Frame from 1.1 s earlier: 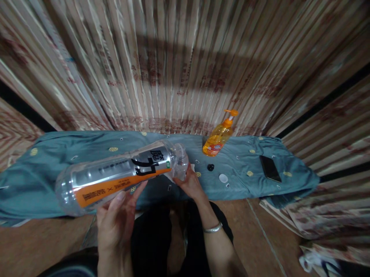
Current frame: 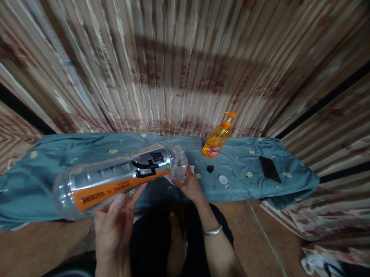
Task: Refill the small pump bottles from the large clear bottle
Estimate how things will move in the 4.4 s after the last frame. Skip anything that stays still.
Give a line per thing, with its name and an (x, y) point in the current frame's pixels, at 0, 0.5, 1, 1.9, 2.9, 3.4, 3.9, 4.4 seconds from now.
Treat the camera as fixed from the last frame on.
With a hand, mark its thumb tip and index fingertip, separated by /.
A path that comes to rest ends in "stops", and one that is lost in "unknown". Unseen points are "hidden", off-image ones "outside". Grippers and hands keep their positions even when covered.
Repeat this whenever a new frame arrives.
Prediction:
large clear bottle with silver and orange label: (115, 179) (115, 179) (118, 179) (117, 179) (116, 179) (118, 178) (122, 177) (124, 176)
left hand: (127, 187)/(120, 186) (127, 186)/(120, 183) (128, 189)/(121, 187) (128, 189)/(124, 186) (130, 189)/(123, 188) (128, 190)/(122, 189) (131, 188)/(122, 184) (133, 187)/(127, 187)

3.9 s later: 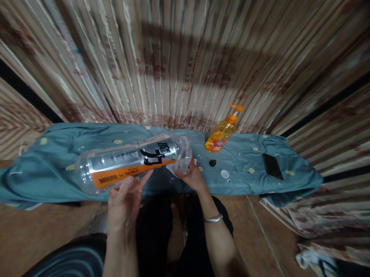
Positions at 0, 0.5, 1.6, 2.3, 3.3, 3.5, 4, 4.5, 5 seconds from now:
left hand: (136, 173)/(128, 169) (139, 172)/(133, 173) (134, 171)/(133, 178) (135, 172)/(130, 173) (135, 173)/(132, 170) (136, 173)/(132, 172) (137, 172)/(134, 172) (139, 172)/(135, 171) (143, 171)/(137, 173)

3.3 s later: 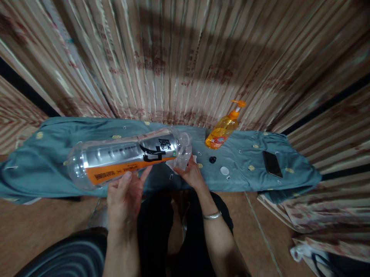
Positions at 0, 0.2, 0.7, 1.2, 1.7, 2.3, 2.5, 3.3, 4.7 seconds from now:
left hand: (134, 169)/(131, 166) (134, 169)/(131, 169) (135, 169)/(132, 168) (138, 168)/(134, 167) (142, 167)/(136, 170) (143, 168)/(134, 173) (142, 168)/(134, 173) (145, 166)/(138, 173) (145, 166)/(137, 172)

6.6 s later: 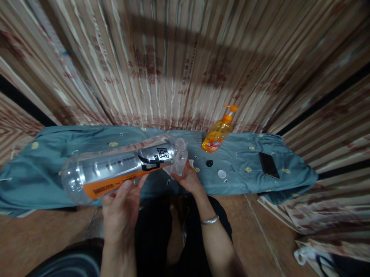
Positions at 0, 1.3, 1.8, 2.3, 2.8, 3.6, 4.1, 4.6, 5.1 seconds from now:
left hand: (137, 176)/(131, 182) (135, 174)/(128, 169) (135, 174)/(125, 167) (137, 174)/(124, 164) (135, 174)/(127, 168) (133, 176)/(128, 170) (134, 176)/(129, 171) (134, 176)/(129, 172) (133, 175)/(127, 167)

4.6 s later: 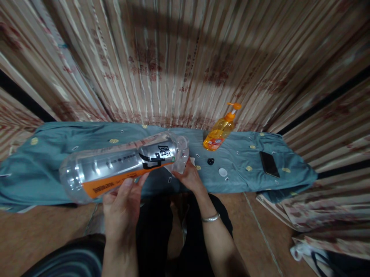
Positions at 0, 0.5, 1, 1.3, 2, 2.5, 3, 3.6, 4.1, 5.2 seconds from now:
large clear bottle with silver and orange label: (120, 165) (120, 165) (121, 165) (124, 164) (127, 162) (126, 166) (116, 166) (115, 162) (116, 153) (131, 144)
left hand: (138, 172)/(131, 169) (137, 172)/(129, 164) (136, 172)/(131, 168) (136, 172)/(131, 169) (133, 173)/(131, 169) (132, 176)/(130, 170) (121, 176)/(117, 169) (125, 169)/(117, 169) (118, 160)/(116, 158) (124, 151)/(120, 155)

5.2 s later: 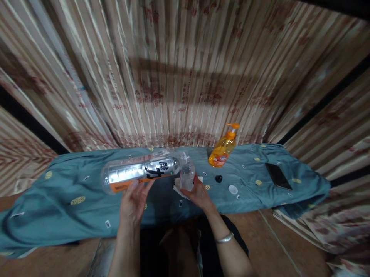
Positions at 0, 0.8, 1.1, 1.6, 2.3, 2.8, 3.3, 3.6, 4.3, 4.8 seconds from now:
large clear bottle with silver and orange label: (143, 170) (141, 174) (142, 175) (142, 174) (139, 173) (139, 176) (139, 176) (136, 176) (138, 177) (140, 177)
left hand: (138, 178)/(134, 182) (137, 183)/(133, 187) (137, 185)/(132, 190) (136, 184)/(133, 186) (134, 185)/(132, 188) (137, 184)/(134, 188) (139, 184)/(136, 191) (143, 185)/(137, 190) (147, 184)/(140, 190) (148, 185)/(142, 190)

